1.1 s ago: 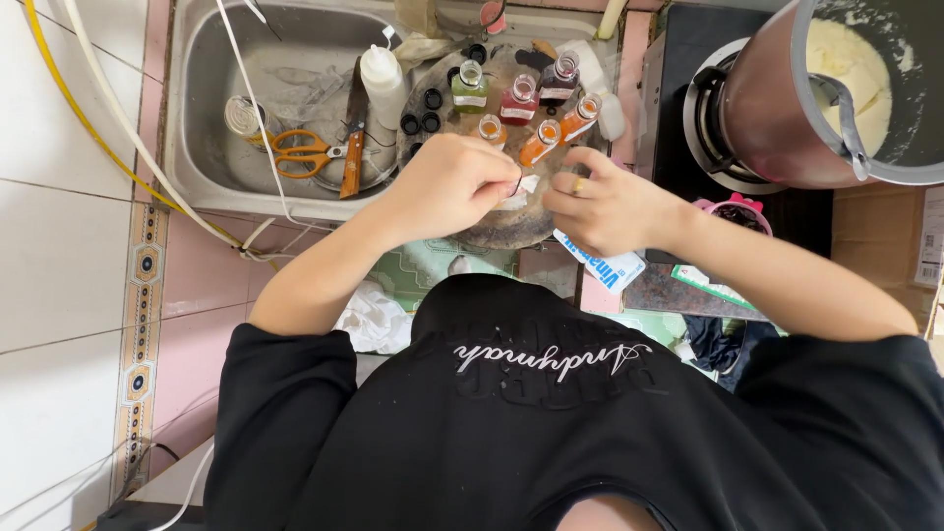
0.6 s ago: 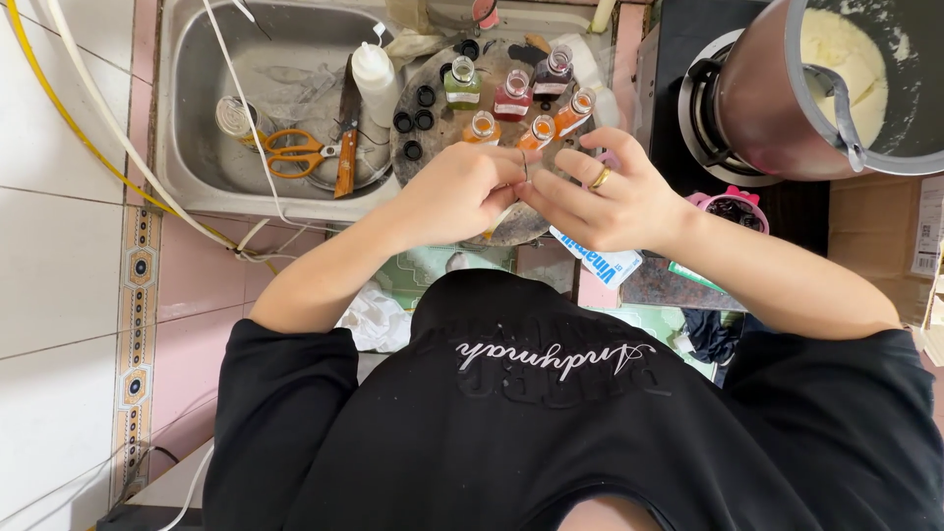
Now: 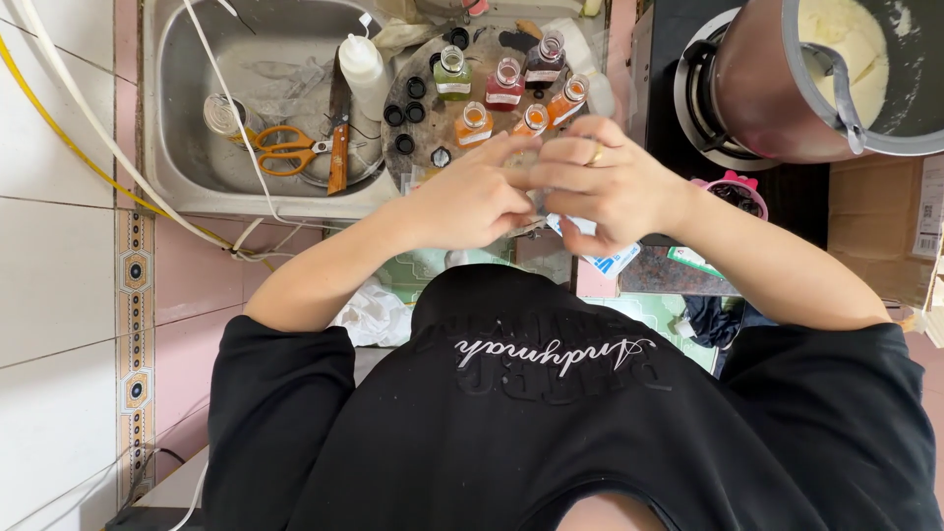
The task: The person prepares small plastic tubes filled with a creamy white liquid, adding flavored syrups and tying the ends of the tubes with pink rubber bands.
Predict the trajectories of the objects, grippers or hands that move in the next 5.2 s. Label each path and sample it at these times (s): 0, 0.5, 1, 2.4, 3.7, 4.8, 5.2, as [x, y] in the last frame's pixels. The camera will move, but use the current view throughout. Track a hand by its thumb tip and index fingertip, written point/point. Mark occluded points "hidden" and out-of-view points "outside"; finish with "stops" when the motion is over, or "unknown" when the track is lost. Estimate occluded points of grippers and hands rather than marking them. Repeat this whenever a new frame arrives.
small plastic tube of white liquid: [534, 204] [526, 215] [533, 222] [519, 217] [530, 212] [537, 180] [568, 224]
thin black rubber band: hidden hidden [538, 241] [502, 199] hidden [546, 142] [558, 184]
left hand: [522, 225]/[522, 223] [519, 211]/[537, 200] [508, 240]/[509, 229] [495, 175]/[473, 165] [526, 228]/[531, 219] [539, 188]/[558, 176] [542, 249]/[557, 228]
right hand: [565, 216]/[551, 203] [526, 130]/[533, 109] [519, 259]/[514, 238] [503, 230]/[512, 225] [551, 215]/[535, 201] [536, 123]/[527, 123] [546, 260]/[538, 244]

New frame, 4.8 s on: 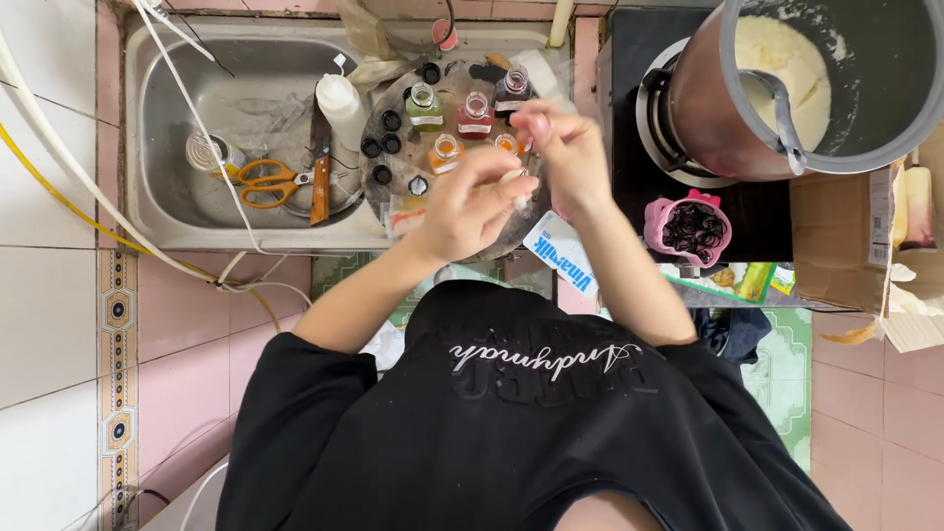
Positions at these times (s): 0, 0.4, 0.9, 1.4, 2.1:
small plastic tube of white liquid: [519, 192] [550, 232] [547, 235] [544, 227] [540, 217]
thin black rubber band: [527, 155] [540, 195] [557, 246] [544, 239] [528, 230]
left hand: [522, 199]/[538, 186] [524, 257]/[538, 236] [526, 272]/[525, 264] [544, 270]/[540, 257] [512, 194]/[498, 178]
right hand: [516, 137]/[509, 138] [532, 268]/[522, 253] [557, 258]/[556, 249] [545, 285]/[544, 269] [528, 229]/[539, 223]

